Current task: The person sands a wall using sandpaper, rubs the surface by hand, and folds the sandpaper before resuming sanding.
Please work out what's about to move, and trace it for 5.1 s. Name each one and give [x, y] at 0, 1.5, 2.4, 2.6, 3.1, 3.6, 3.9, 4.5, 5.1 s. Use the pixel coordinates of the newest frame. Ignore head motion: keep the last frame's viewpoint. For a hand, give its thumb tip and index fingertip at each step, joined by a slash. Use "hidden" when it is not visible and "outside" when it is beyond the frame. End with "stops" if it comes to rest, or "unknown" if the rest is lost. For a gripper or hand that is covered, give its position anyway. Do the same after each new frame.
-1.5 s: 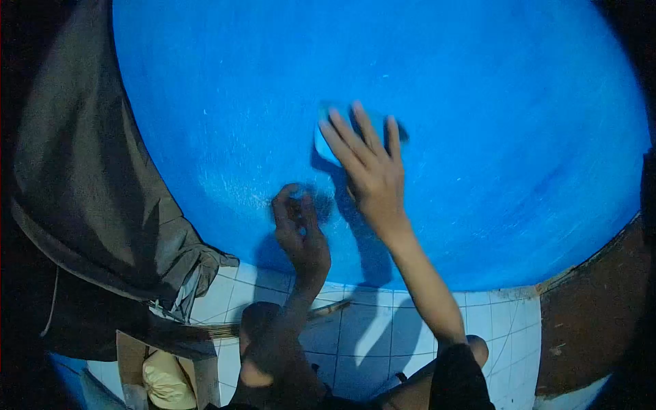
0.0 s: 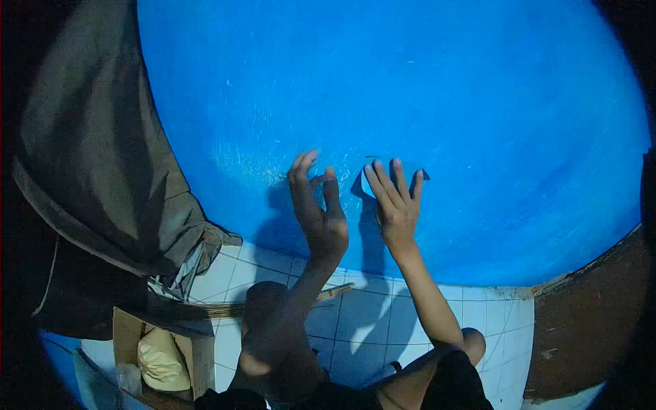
blue sandpaper sheet: [393, 179] [390, 119] [394, 188] [396, 181] [404, 189] [408, 193] [337, 125] [368, 123] [343, 111]
left hand: [328, 173]/[316, 154] [345, 169]/[330, 150] [361, 177]/[356, 161] [372, 183]/[360, 159] [395, 201]/[386, 174] [403, 198]/[405, 187] [355, 159]/[351, 135] [368, 148]/[389, 116] [348, 139]/[356, 105]
right hand: [380, 191]/[368, 166] [371, 135]/[365, 103] [383, 203]/[377, 182] [398, 206]/[390, 185] [423, 181]/[410, 170] [425, 190]/[415, 186] [470, 205]/[460, 192] [533, 187]/[529, 180] [526, 187]/[522, 179]

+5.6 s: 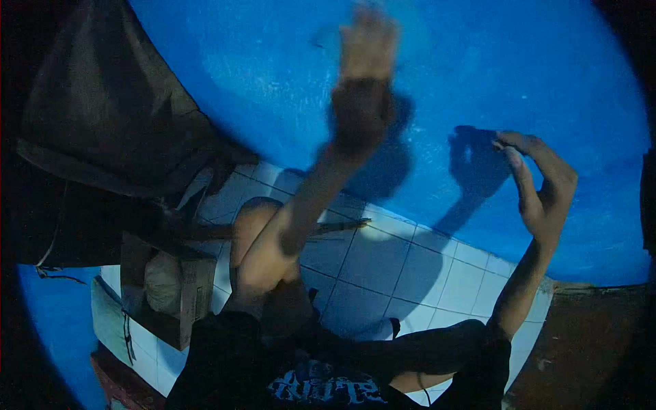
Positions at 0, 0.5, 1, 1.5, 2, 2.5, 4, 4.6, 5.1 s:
blue sandpaper sheet: [361, 36] [341, 11] outside [403, 52] outside [413, 28] outside outside [393, 10]
left hand: [386, 68]/[397, 27] [325, 25]/outside [342, 22]/outside [405, 79]/[423, 46] [368, 32]/outside [407, 60]/[422, 18] [364, 39]/outside [354, 28]/outside [382, 54]/[406, 0]
right hand: [507, 154]/[501, 139] [479, 160]/[473, 145] [496, 151]/[493, 134] [494, 126]/[493, 86] [500, 131]/[501, 105] [503, 137]/[506, 107] [493, 154]/[500, 101] [512, 167]/[527, 122] [507, 164]/[521, 123]

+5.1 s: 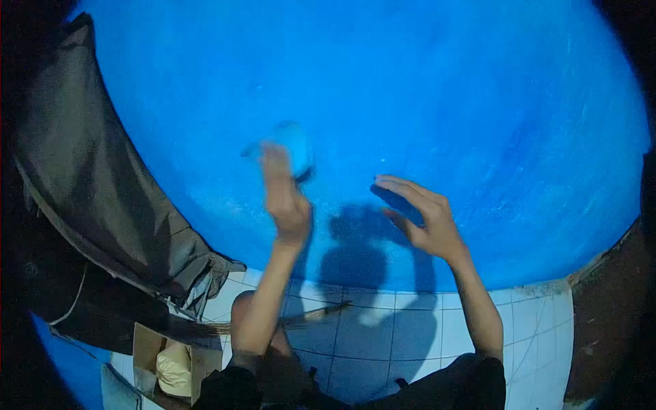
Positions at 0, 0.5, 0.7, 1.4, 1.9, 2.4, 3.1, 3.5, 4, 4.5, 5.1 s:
blue sandpaper sheet: [282, 152] [305, 162] [253, 141] [335, 192] [335, 199] [343, 208] [369, 165] [366, 151] [349, 118] [356, 148] [349, 204]
left hand: [286, 179]/[283, 145] [298, 185]/[306, 153] [261, 171]/[258, 140] [319, 205]/[331, 208] [319, 210]/[328, 213] [327, 211]/[325, 219] [294, 198]/[298, 184] [292, 199]/[301, 178] [285, 199]/[294, 190] [288, 198]/[293, 190] [267, 190]/[275, 182]
right hand: [387, 216]/[381, 184] [375, 210]/[369, 181] [379, 208]/[373, 178] [336, 197]/[343, 158] [342, 192]/[342, 182] [346, 192]/[340, 193] [374, 176]/[348, 155] [365, 158]/[339, 137] [341, 149]/[322, 111] [344, 170]/[331, 132] [334, 209]/[336, 184]

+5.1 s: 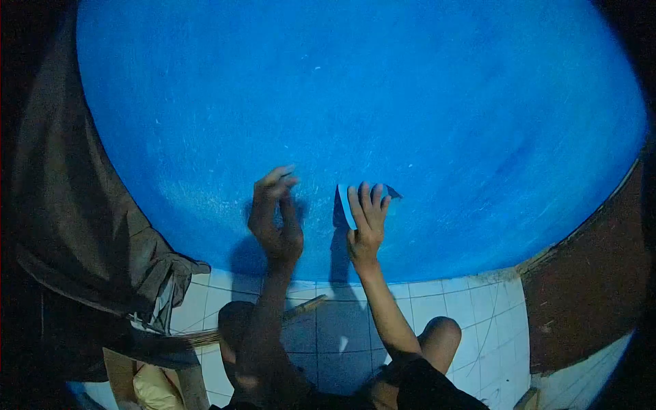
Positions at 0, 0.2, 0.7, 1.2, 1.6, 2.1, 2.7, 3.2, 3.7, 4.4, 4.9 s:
blue sandpaper sheet: [365, 204] [396, 138] [380, 148] [389, 142] [366, 159] [369, 150] [344, 211] [352, 195] [338, 197] [362, 140] [326, 141]
left hand: [290, 189]/[299, 181] [286, 193]/[293, 182] [278, 192]/[287, 168] [288, 186]/[284, 162] [300, 188]/[296, 165] [291, 190]/[299, 161] [290, 199]/[299, 157] [303, 200]/[303, 160] [279, 198]/[275, 178] [266, 192]/[260, 177] [256, 190]/[250, 177]
right hand: [348, 209]/[351, 184] [378, 166]/[374, 127] [354, 171]/[355, 134] [363, 163]/[369, 124] [346, 180]/[347, 147] [343, 181]/[349, 139] [320, 227]/[334, 189] [326, 217]/[341, 180] [316, 217]/[326, 183] [333, 173]/[349, 118] [316, 167]/[302, 127]

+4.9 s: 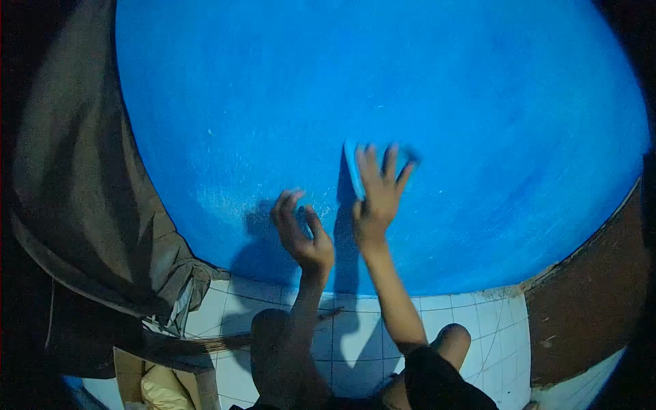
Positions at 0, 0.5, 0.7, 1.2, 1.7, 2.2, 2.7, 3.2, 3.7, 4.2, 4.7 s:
blue sandpaper sheet: [376, 169] [358, 187] [363, 171] [353, 170] [349, 184] [355, 221] [347, 214] [353, 213] [365, 214] [377, 213] [403, 208]
left hand: [308, 208]/[303, 196] [298, 215]/[291, 202] [292, 215]/[283, 203] [288, 216]/[282, 206] [282, 213]/[277, 202] [295, 214]/[288, 204] [294, 211]/[291, 202] [293, 206]/[288, 199] [314, 210]/[310, 202] [322, 206]/[314, 200] [336, 210]/[335, 202]
right hand: [364, 190]/[357, 156] [348, 201]/[340, 168] [356, 189]/[344, 152] [343, 186]/[333, 149] [340, 195]/[330, 170] [338, 241]/[344, 207] [327, 233]/[331, 199] [347, 220]/[336, 197] [362, 213]/[351, 194] [372, 220]/[365, 201] [393, 216]/[393, 193]

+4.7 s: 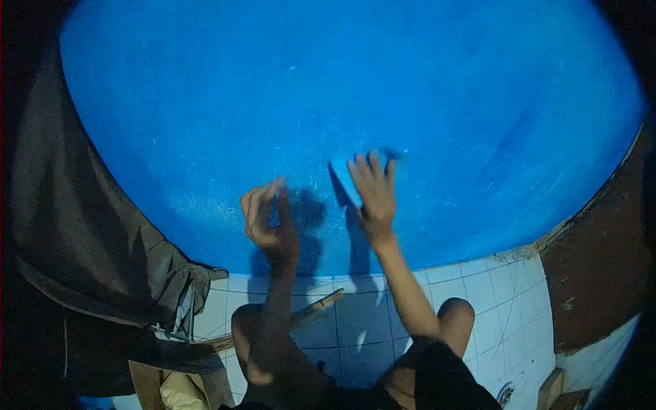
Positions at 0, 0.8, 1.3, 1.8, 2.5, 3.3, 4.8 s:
blue sandpaper sheet: [365, 176] [367, 185] [370, 199] [374, 194] [385, 165] [373, 213] [379, 187]
left hand: [283, 191]/[282, 182] [292, 191]/[279, 173] [329, 197]/[291, 170] [338, 203]/[290, 171] [346, 214]/[302, 175] [348, 214]/[300, 176] [357, 223]/[334, 189]
right hand: [357, 187]/[348, 161] [360, 196]/[355, 170] [354, 214]/[357, 187] [362, 203]/[361, 180] [374, 172]/[368, 148] [366, 222]/[363, 204] [351, 194]/[353, 168]

